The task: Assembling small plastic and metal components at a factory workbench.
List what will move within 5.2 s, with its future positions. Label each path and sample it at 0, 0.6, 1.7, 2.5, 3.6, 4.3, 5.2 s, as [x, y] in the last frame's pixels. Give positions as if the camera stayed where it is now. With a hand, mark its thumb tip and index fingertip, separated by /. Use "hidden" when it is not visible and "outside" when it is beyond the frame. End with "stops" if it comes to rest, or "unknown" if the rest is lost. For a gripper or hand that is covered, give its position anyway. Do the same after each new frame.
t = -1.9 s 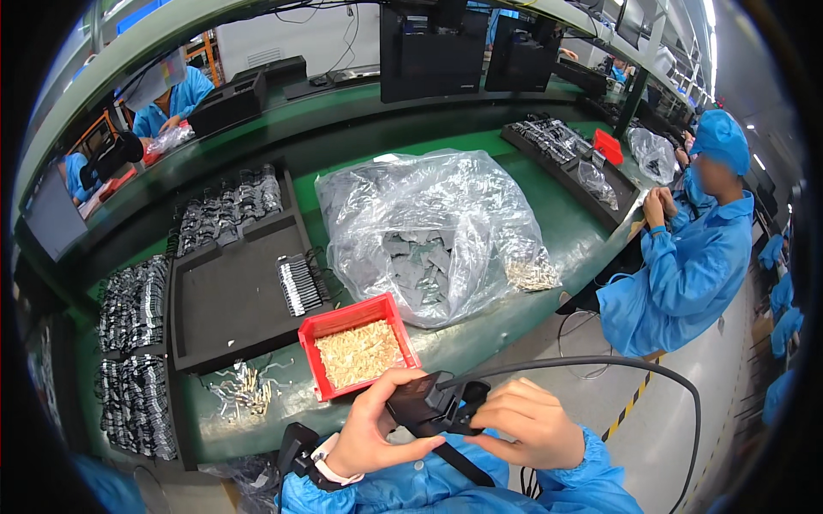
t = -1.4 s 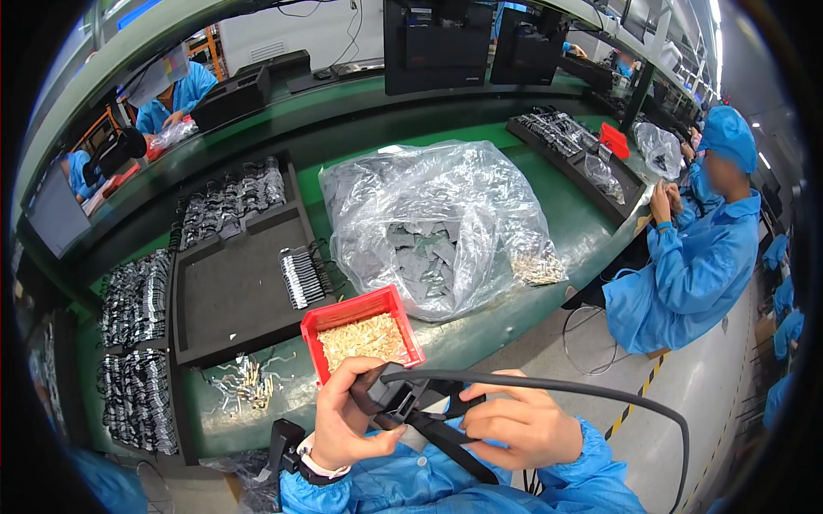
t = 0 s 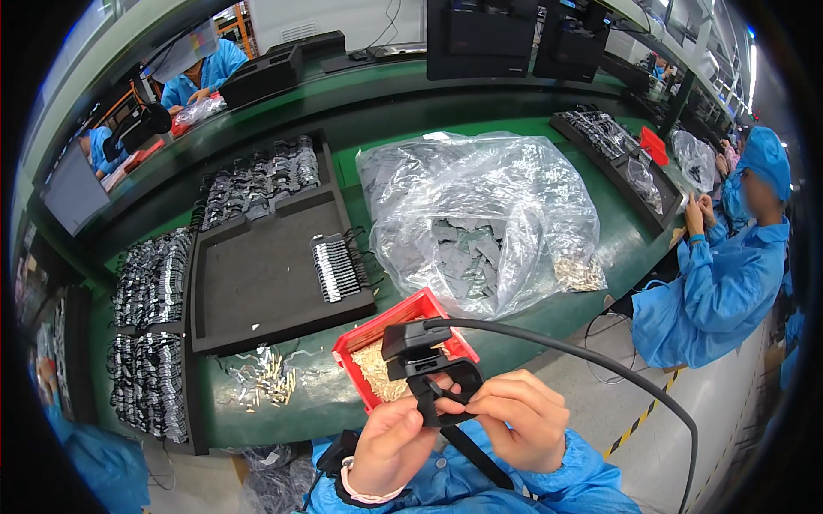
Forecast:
black wrist camera with strap: [418, 351] [439, 337] [453, 318] [473, 361] [617, 401] hidden [664, 306]
left hand: [404, 413]/[447, 393] [416, 411]/[424, 385] [457, 399]/[402, 304] [432, 483]/[401, 333] [535, 445]/[554, 400] [532, 429]/[543, 411] [470, 437]/[480, 433]
right hand: [478, 410]/[476, 404] [480, 416]/[480, 406] [489, 445]/[488, 434] [465, 431]/[450, 417] [619, 450]/[629, 353] [563, 422]/[707, 329] [571, 241]/[570, 208]

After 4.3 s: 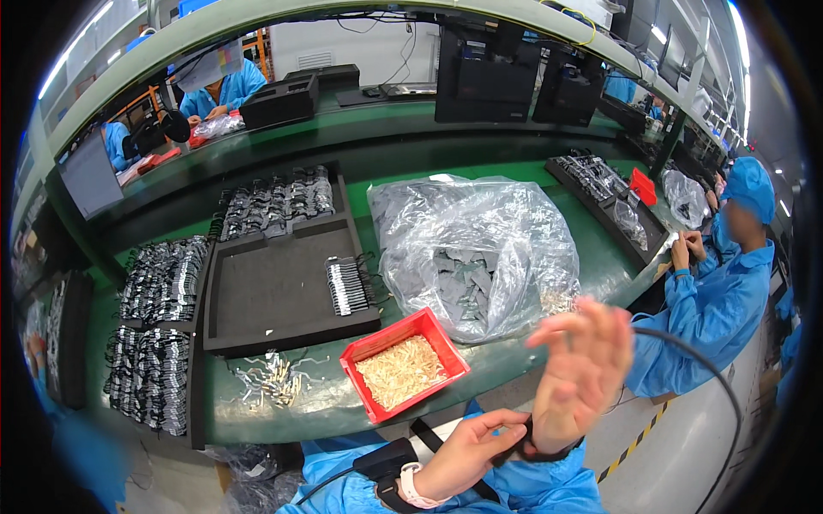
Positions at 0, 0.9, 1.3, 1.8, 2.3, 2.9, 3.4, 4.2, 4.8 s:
black wrist camera with strap: hidden [631, 320] [587, 322] [550, 328] [549, 357] [551, 386] [587, 363] [509, 429] [515, 438]
left hand: [519, 432]/[529, 419] [463, 438]/[472, 436] [519, 431]/[516, 431] [520, 407]/[524, 396] [510, 398]/[524, 367] [516, 422]/[551, 398] [503, 442]/[506, 435] [496, 446]/[508, 391] [500, 464]/[509, 422]
right hand: [541, 398]/[656, 323] [553, 269]/[551, 241] [472, 283]/[463, 263] [436, 305]/[438, 299] [431, 355]/[432, 345] [412, 401]/[411, 396] [487, 324]/[470, 318] outside [673, 462]/[670, 471]

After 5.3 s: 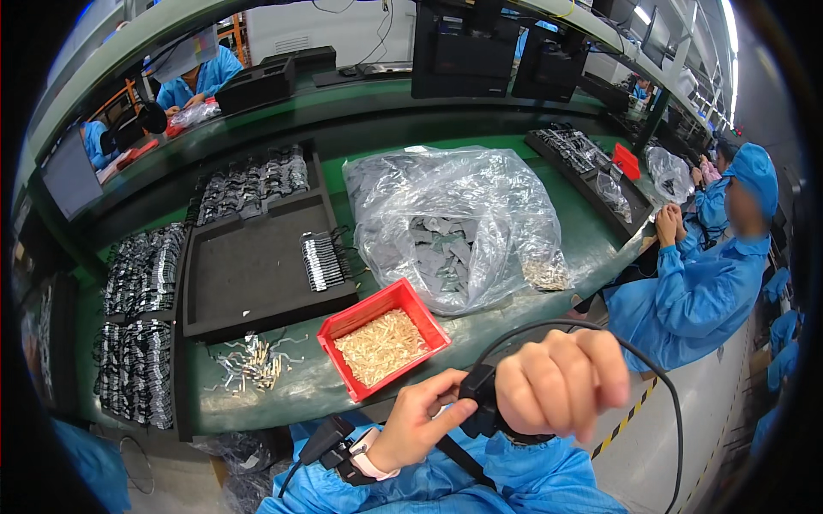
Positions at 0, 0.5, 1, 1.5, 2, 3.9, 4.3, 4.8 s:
black wrist camera with strap: [480, 396] [551, 345] [546, 358] [549, 341] [478, 417] [468, 367] [469, 370] [499, 402]
left hand: [476, 407]/[479, 382] [440, 433]/[430, 405] [530, 431]/[549, 394] [462, 462]/[479, 447] [457, 438]/[502, 388] [501, 394]/[464, 342] [494, 395]/[460, 350] [509, 421]/[492, 379]
right hand: [631, 396]/[619, 413] [419, 372]/[409, 363] [409, 363]/[426, 358] [467, 412]/[448, 405] outside [561, 347]/[557, 340] [507, 392]/[504, 381] [461, 446]/[448, 418]

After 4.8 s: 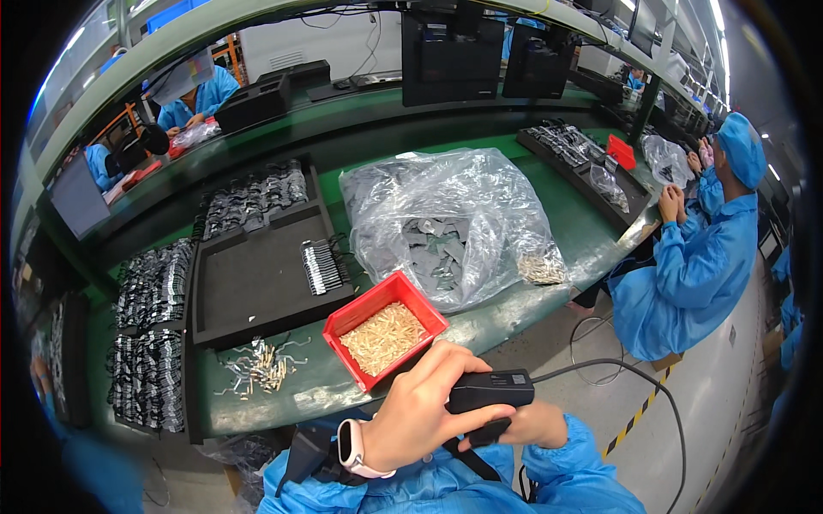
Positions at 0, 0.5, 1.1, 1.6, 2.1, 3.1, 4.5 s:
black wrist camera with strap: [490, 392] [510, 424] [502, 429] [534, 380] [569, 344] [562, 371] [638, 327]
left hand: [502, 411]/[482, 369] [520, 446]/[510, 406] [509, 442]/[494, 412] [477, 450]/[494, 434] [500, 468]/[525, 452] [499, 499]/[513, 491] [380, 470]/[390, 457]
right hand: [460, 440]/[446, 412] [478, 485]/[408, 464] [397, 458]/[360, 408] [430, 397]/[429, 342] [464, 316]/[461, 272] [498, 276]/[488, 263] [536, 380]/[517, 382]

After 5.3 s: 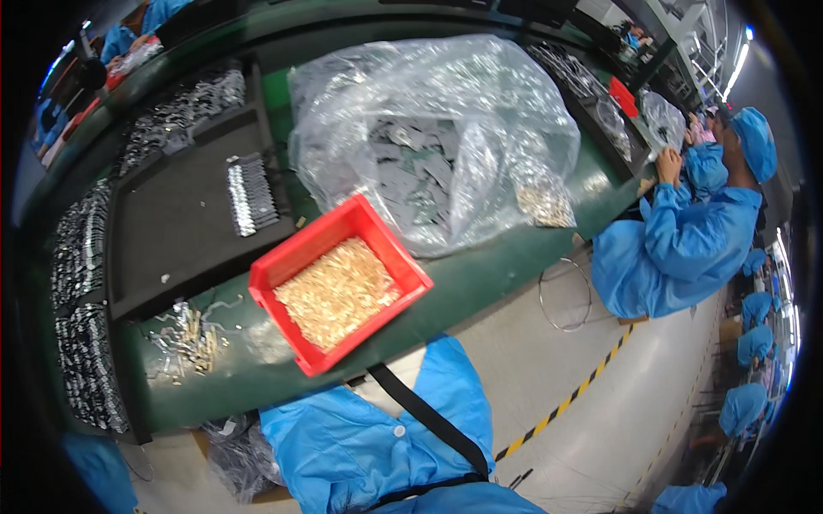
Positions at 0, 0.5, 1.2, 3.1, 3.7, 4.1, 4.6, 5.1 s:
red plastic parts bin: [337, 285] [337, 285] [337, 285] [337, 285] [337, 285] [346, 296] [324, 291] [309, 296]
black wrist camera with strap: [645, 409] [628, 433] hidden hidden [521, 275] [493, 260] [496, 250] [557, 215]
small gray sheet: hidden hidden hidden hidden hidden hidden [425, 195] [418, 160]
left hand: [289, 493]/[283, 489] [291, 480]/[286, 476] [296, 440]/[292, 435] outside [236, 318]/[236, 295] [373, 380]/[362, 346] [318, 354]/[317, 330] [218, 333]/[210, 324]
right hand: [538, 495]/[519, 502] [563, 462]/[544, 445] [639, 310]/[638, 306] [694, 491]/[676, 513] [446, 202]/[444, 186] [412, 206]/[415, 177] [406, 205]/[403, 176] [412, 169]/[406, 156]

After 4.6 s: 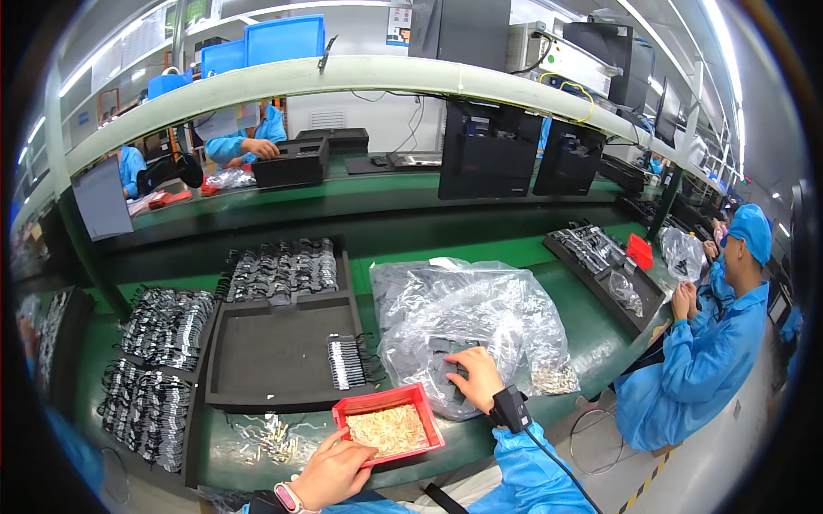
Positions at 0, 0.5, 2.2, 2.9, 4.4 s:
black wrist camera with strap: [511, 410] [549, 385] [516, 372] [512, 359] [468, 397]
small gray sheet: [462, 371] [457, 352] hidden [373, 355] [340, 363]
thin metal flex strip: hidden hidden [334, 341] [373, 315] [386, 371]
left hand: [372, 467]/[375, 452] [304, 439]/[298, 431] [315, 354]/[327, 341] [356, 342]/[364, 328] [363, 360]/[369, 353]
right hand: [447, 377]/[447, 357] [453, 358]/[450, 349] [397, 369]/[388, 337] [389, 348]/[379, 323] [396, 367]/[378, 351]

